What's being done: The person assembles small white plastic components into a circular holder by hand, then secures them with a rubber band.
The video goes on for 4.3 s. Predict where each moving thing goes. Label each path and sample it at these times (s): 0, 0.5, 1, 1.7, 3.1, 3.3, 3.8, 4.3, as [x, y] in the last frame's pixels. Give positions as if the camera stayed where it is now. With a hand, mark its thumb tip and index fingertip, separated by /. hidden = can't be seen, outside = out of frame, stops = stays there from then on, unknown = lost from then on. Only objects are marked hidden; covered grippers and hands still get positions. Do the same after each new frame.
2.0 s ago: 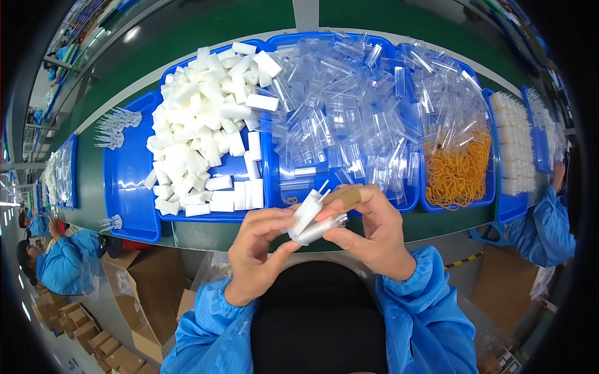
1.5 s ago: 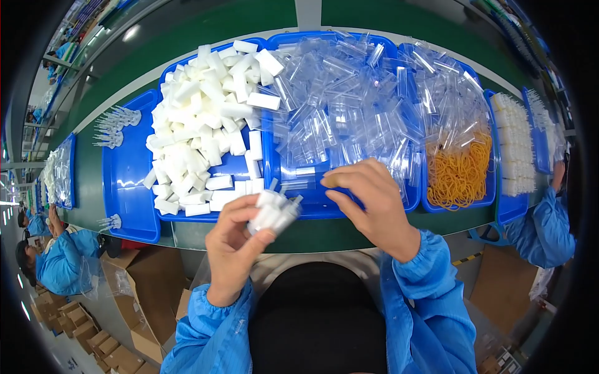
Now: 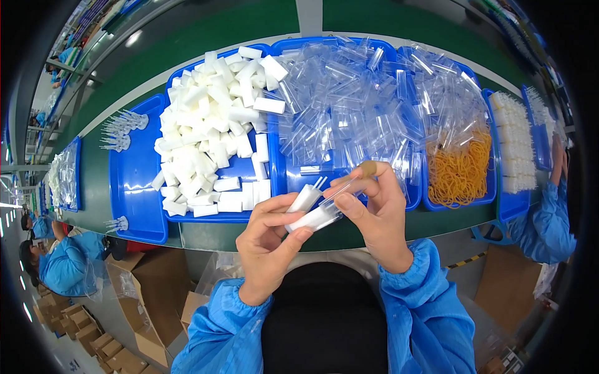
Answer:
round holder filled with white foam wedges: [311, 211] [309, 208] [311, 215] [311, 217] [318, 214] [326, 208] [319, 216] [296, 211]
clear plastic sleeve: [341, 197] [335, 208] [334, 210] [338, 210] [339, 206] [334, 209] hidden hidden
left hand: [309, 231]/[302, 214] [307, 224]/[299, 208] [316, 219]/[312, 207] [315, 224]/[308, 207] [316, 227]/[315, 205] [305, 230]/[300, 201] [314, 244]/[302, 215] [289, 229]/[282, 205]
right hand: [337, 197]/[354, 175] [336, 206]/[356, 186] [334, 212]/[358, 194] [333, 216]/[355, 191] [344, 207]/[351, 187] [359, 194]/[364, 176] [335, 227]/[340, 198] [371, 191]/[373, 170]

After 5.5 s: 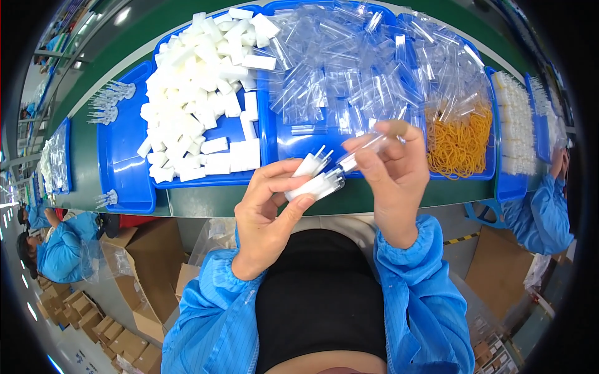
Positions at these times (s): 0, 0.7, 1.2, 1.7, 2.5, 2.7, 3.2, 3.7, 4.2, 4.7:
round holder filled with white foam wedges: [314, 180] [314, 183] [313, 185] [310, 184] [324, 182] [324, 190] [306, 175] [312, 175] [328, 183] [317, 181]
clear plastic sleeve: [363, 152] [342, 177] [343, 177] [334, 182] hidden hidden hidden hidden hidden hidden
clear plastic sleeve: hidden hidden hidden hidden hidden hidden hidden [388, 144] [376, 151] [347, 166]
left hand: [310, 198]/[308, 178] [307, 188]/[308, 176] [315, 197]/[310, 181] [317, 201]/[310, 177] [312, 210]/[302, 172] [320, 212]/[320, 181] [296, 185]/[293, 162] [311, 193]/[306, 170] [325, 200]/[324, 179] [316, 193]/[315, 177]
right hand: [359, 151]/[375, 123] [335, 175]/[362, 158] [334, 179]/[359, 157] [323, 186]/[343, 165] [333, 200]/[345, 160] [334, 212]/[339, 168] [371, 156]/[376, 144] [396, 160]/[399, 140] [381, 151]/[385, 119] [341, 174]/[368, 146]

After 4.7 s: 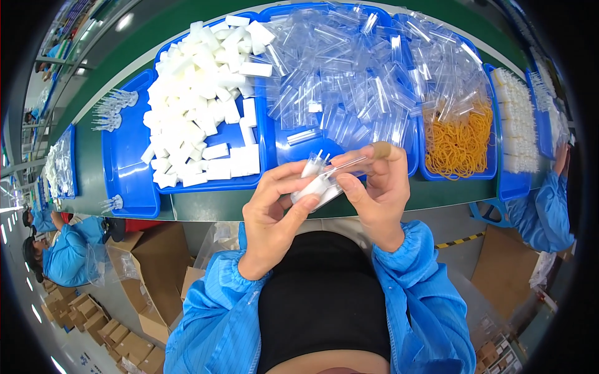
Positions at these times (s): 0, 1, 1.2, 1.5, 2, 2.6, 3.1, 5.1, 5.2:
round holder filled with white foam wedges: [315, 184] [317, 182] [329, 190] [330, 194] [326, 178] [323, 189] [327, 197] [279, 177] [272, 173]
clear plastic sleeve: [343, 169] [337, 174] [340, 186] [340, 192] hidden hidden hidden hidden hidden
yellow rubber band: hidden hidden hidden hidden hidden hidden hidden [393, 134] [340, 159]
left hand: [314, 196]/[313, 180] [317, 202]/[313, 177] [313, 213]/[311, 186] [320, 222]/[311, 199] [315, 207]/[303, 177] [311, 200]/[325, 173] [340, 198]/[341, 169] [331, 173]/[304, 164] [322, 160]/[294, 156]
right hand: [338, 177]/[364, 149] [342, 175]/[352, 152] [359, 167]/[364, 146] [353, 177]/[358, 155] [338, 201]/[358, 131] [332, 219]/[343, 165] [331, 222]/[340, 181] [417, 143]/[415, 137] [351, 169]/[354, 160]

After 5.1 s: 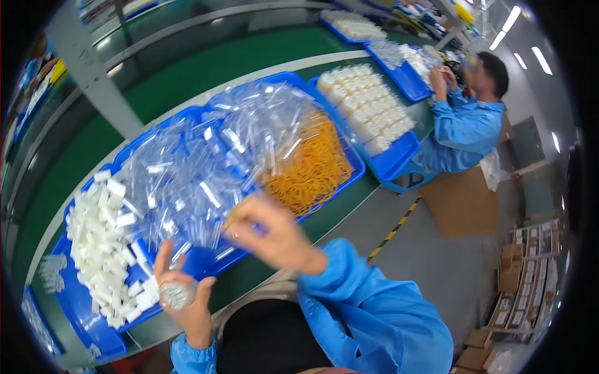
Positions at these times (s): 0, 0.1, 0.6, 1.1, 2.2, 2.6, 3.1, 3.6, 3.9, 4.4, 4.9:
round holder filled with white foam wedges: [176, 295] [168, 294] [189, 292] [142, 302] [194, 298] [218, 301] [218, 291] [205, 283] [220, 287] [220, 283] [225, 287]
yellow rubber band: [227, 224] [200, 266] [194, 286] hidden hidden hidden hidden [209, 291] [217, 282] [216, 275] [221, 280]
left hand: [208, 273]/[188, 277] [195, 269]/[177, 276] [224, 291]/[209, 281] [160, 283]/[152, 274] [227, 302]/[203, 274] [223, 293]/[245, 285] [222, 283]/[174, 250] [229, 283]/[210, 251] [238, 308]/[195, 262] [240, 306]/[199, 264] [237, 305]/[199, 270]
right hand: [249, 219]/[248, 213] [210, 269]/[211, 260] [218, 326]/[176, 277] [276, 221]/[230, 219] [233, 305]/[224, 269] [235, 333]/[205, 321] [226, 318]/[198, 277] [229, 296]/[194, 271] [240, 305]/[208, 256] [240, 305]/[211, 254] [246, 304]/[213, 261]

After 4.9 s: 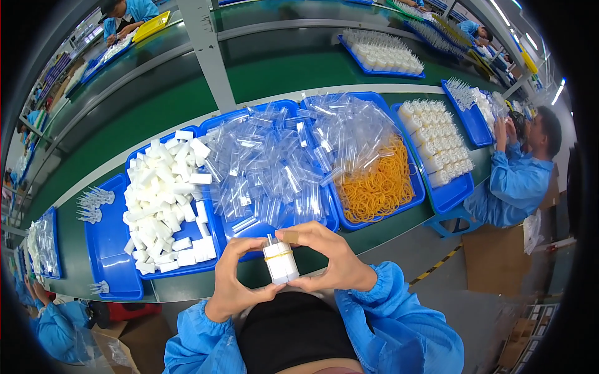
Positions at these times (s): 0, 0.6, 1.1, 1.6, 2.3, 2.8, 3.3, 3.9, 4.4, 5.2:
round holder filled with white foam wedges: [281, 262] [282, 265] [281, 251] [277, 279] [270, 263] [275, 268] [266, 256] [258, 260] [275, 253] [284, 258]
yellow rubber band: [279, 254] [281, 260] [281, 252] [291, 286] [284, 265] [284, 272] [271, 249] [268, 257] [276, 255] [289, 271]
left hand: [281, 284]/[261, 241] [282, 288]/[264, 243] [281, 270]/[263, 238] [280, 304]/[283, 259] [280, 284]/[269, 234] [283, 292]/[274, 245] [261, 248]/[272, 235] [285, 260]/[278, 255] [240, 251]/[273, 227] [286, 261]/[272, 246]
right hand: [294, 283]/[282, 234] [296, 283]/[284, 237] [288, 274]/[281, 228] [290, 300]/[270, 259] [289, 279]/[268, 249] [297, 255]/[267, 278] [287, 243]/[258, 263] [282, 274]/[263, 265] [304, 233]/[271, 270] [285, 282]/[279, 242]

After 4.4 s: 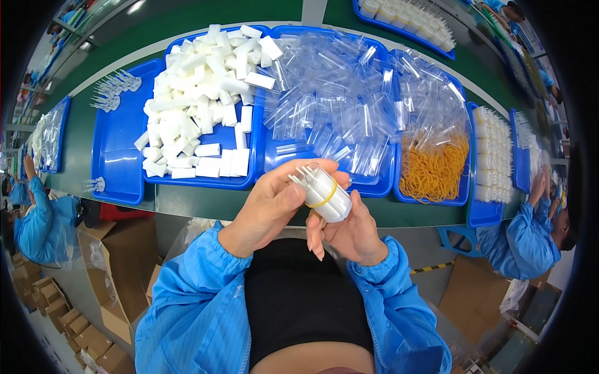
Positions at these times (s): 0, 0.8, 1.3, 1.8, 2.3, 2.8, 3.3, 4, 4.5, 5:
round holder filled with white foam wedges: [325, 194] [330, 204] [502, 227] hidden hidden hidden hidden hidden hidden hidden
yellow rubber band: [326, 196] [330, 219] hidden hidden hidden hidden hidden hidden hidden hidden
clear round holder with prongs: hidden hidden hidden hidden hidden [131, 94] [120, 105] [269, 177] [288, 203] [275, 189]
white foam wedge: hidden hidden hidden hidden [255, 160] hidden hidden [297, 175] [331, 158] [292, 202]
left hand: [298, 179]/[332, 163] [338, 209]/[319, 184] [285, 169]/[283, 168] [269, 167]/[263, 154] [137, 91]/[135, 87] [139, 86]/[137, 80] [124, 109]/[117, 98] [268, 202]/[266, 190] [279, 223]/[288, 216] [270, 209]/[266, 199]
right hand: [360, 183]/[309, 212] [321, 232]/[331, 182] [502, 220]/[512, 229] [499, 214]/[509, 221] [496, 197]/[505, 189] [236, 168]/[224, 166] [235, 160]/[228, 159] [287, 170]/[280, 149] [339, 153]/[326, 131] [297, 197]/[278, 182]

